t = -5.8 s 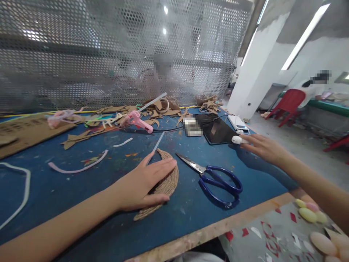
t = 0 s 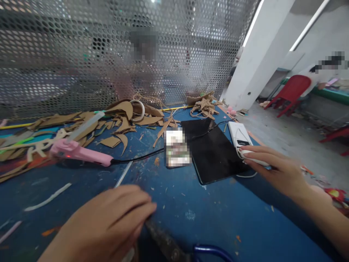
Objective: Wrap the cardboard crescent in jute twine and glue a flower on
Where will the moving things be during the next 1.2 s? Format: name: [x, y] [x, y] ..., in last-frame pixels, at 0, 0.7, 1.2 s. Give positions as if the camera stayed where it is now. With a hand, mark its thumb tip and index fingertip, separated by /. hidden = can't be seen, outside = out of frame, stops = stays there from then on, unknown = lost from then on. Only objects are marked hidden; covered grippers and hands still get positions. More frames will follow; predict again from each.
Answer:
small white earbud case: [251, 156] [267, 177] [273, 183]
left hand: [132, 222]/[155, 212] [177, 162]/[179, 151] [176, 163]/[179, 148]
right hand: [249, 161]/[243, 156] [269, 203]/[260, 190] [270, 199]/[264, 193]

